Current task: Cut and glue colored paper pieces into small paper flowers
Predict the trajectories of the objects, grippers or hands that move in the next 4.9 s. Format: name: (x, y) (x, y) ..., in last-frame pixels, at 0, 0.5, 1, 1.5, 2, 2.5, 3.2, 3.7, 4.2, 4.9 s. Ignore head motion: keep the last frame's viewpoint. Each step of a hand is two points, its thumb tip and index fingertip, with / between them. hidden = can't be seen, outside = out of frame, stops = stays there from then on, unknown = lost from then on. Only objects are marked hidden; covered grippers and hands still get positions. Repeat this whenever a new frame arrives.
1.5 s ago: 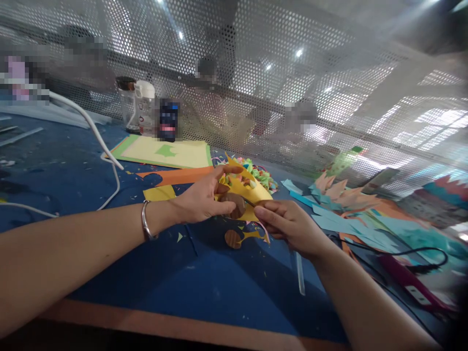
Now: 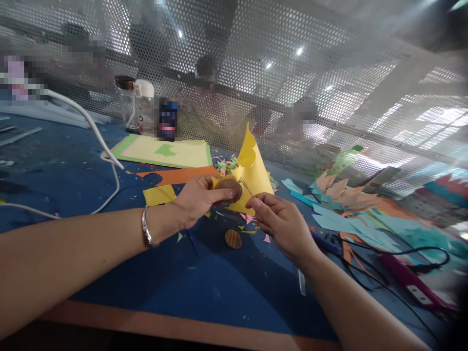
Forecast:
larger brown cardboard disc: (229, 191) (233, 197) (237, 201) (236, 199) (237, 196) (236, 197) (236, 197) (235, 199) stops
small scissors: (250, 193) (252, 197) (254, 199) (255, 198) (256, 197) (256, 197) (256, 198) (255, 199) stops
left hand: (241, 194)/(238, 189) (246, 203)/(243, 197) (251, 207)/(246, 201) (250, 206)/(248, 198) (249, 202)/(245, 197) (248, 205)/(245, 200) (246, 207)/(248, 200) (244, 210)/(248, 202) stops
right hand: (249, 200)/(250, 211) (252, 201)/(252, 214) (254, 204)/(255, 219) (256, 203)/(262, 220) (257, 202)/(263, 220) (257, 204)/(264, 222) (258, 204)/(269, 223) stops

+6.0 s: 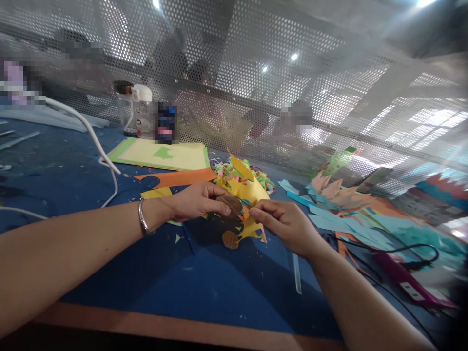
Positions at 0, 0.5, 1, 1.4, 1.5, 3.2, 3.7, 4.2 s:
large yellow paper sheet: (247, 190) (245, 193) (244, 194) (244, 196) (244, 196) (232, 189) (197, 155) hidden
larger brown cardboard disc: (230, 206) (229, 207) (227, 209) (214, 228) stops
small scissors: (248, 206) (247, 207) (246, 206) (249, 202) (250, 203) (258, 191) (257, 196) (251, 215)
left hand: (232, 216)/(244, 212) (231, 218)/(241, 215) (229, 221)/(235, 217) (230, 218)/(225, 216) (229, 212)/(225, 204) (230, 189)/(225, 190) (188, 160)/(193, 160) unknown
right hand: (249, 210)/(259, 227) (248, 211)/(259, 228) (249, 210)/(261, 227) (249, 207)/(262, 225) (249, 208)/(261, 225) (258, 199)/(262, 213) (254, 199)/(264, 213) (240, 218)/(259, 228)

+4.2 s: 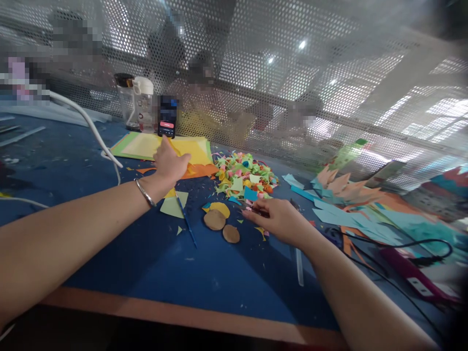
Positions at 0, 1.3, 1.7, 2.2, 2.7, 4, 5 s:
small scissors: (254, 208) (249, 212) (248, 212) (249, 212) (249, 203) (247, 193) (256, 192)
small yellow paper square: (170, 194) (170, 194) (170, 194) (186, 186) (206, 178) (224, 191) (236, 214)
right hand: (242, 211)/(261, 221) (244, 217)/(256, 222) (244, 217)/(256, 221) (243, 217)/(256, 222) (244, 205)/(258, 217) (246, 198)/(255, 211) (247, 200)/(252, 203)

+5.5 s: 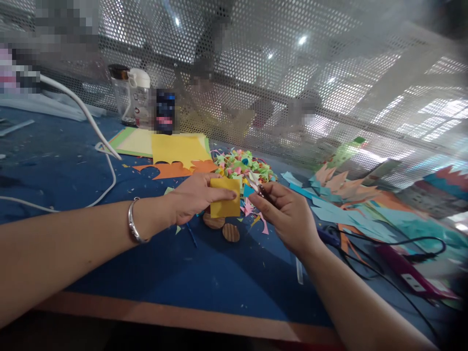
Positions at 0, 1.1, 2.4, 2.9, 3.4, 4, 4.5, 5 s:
small scissors: (257, 189) (264, 185) (246, 192) stops
small yellow paper square: (224, 197) (235, 192) (225, 189) (225, 192) (226, 193) (227, 196) stops
left hand: (240, 196)/(236, 193) (250, 193)/(240, 185) (238, 190)/(235, 190) (238, 192)/(233, 192) (237, 194)/(233, 194) stops
right hand: (250, 196)/(255, 201) (250, 192)/(252, 195) (246, 201)/(252, 213) stops

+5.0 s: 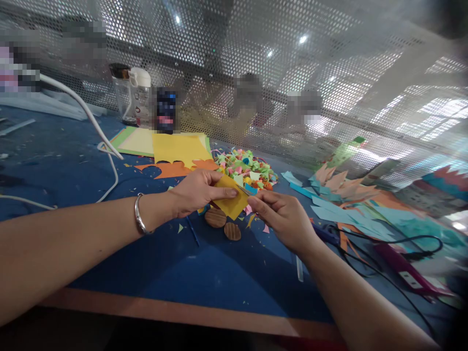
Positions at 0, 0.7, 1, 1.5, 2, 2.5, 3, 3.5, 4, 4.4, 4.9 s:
small scissors: (246, 194) (245, 194) (245, 193) (244, 194) (245, 195) (245, 195) (244, 196) (243, 197) (243, 197) (256, 192) (263, 185)
small yellow paper square: (230, 197) (231, 200) (231, 198) (231, 202) (234, 202) (235, 205) (235, 209) (233, 211) (232, 211) (216, 191) hidden
left hand: (241, 196)/(241, 194) (246, 200)/(243, 198) (239, 192)/(239, 194) (241, 195)/(240, 195) (249, 198)/(243, 199) (252, 201)/(246, 201) (252, 203)/(246, 204) (249, 204)/(245, 206) (247, 206)/(245, 205) (226, 186)/(221, 187) (221, 193)/(223, 190)
right hand: (247, 198)/(254, 216) (243, 200)/(253, 216) (245, 199)/(253, 216) (246, 199)/(252, 216) (245, 200)/(253, 216) (244, 201)/(252, 217) (245, 201)/(252, 218) (244, 201)/(249, 218) (242, 201)/(249, 217) (251, 194)/(261, 212) (258, 187)/(265, 202)

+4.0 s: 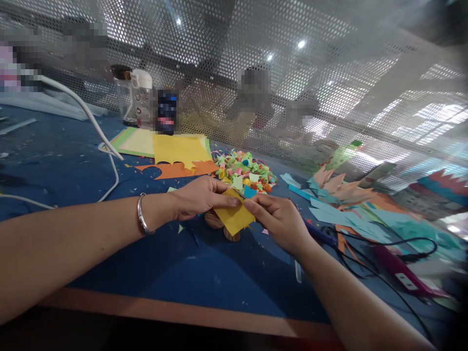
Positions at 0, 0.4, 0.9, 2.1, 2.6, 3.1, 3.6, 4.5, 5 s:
small scissors: (244, 198) (256, 193) (263, 186) (252, 206) (251, 208) (250, 212) (254, 216) (264, 226) (264, 226)
small yellow paper square: (234, 212) (217, 192) hidden (192, 184) stops
left hand: (248, 207)/(246, 206) (226, 187)/(221, 188) (222, 194)/(223, 191) (229, 213)/(229, 212) (228, 213)/(228, 216) (244, 190)/(242, 184) (245, 191)/(244, 189) (247, 206)/(246, 210) (247, 207)/(246, 212)
right hand: (243, 202)/(249, 218) (251, 195)/(261, 213) (258, 188)/(265, 203) (249, 210)/(260, 218) (249, 212)/(259, 219) (249, 216)/(259, 219) (249, 206)/(241, 201) (248, 200)/(250, 202) (249, 199)/(258, 196)

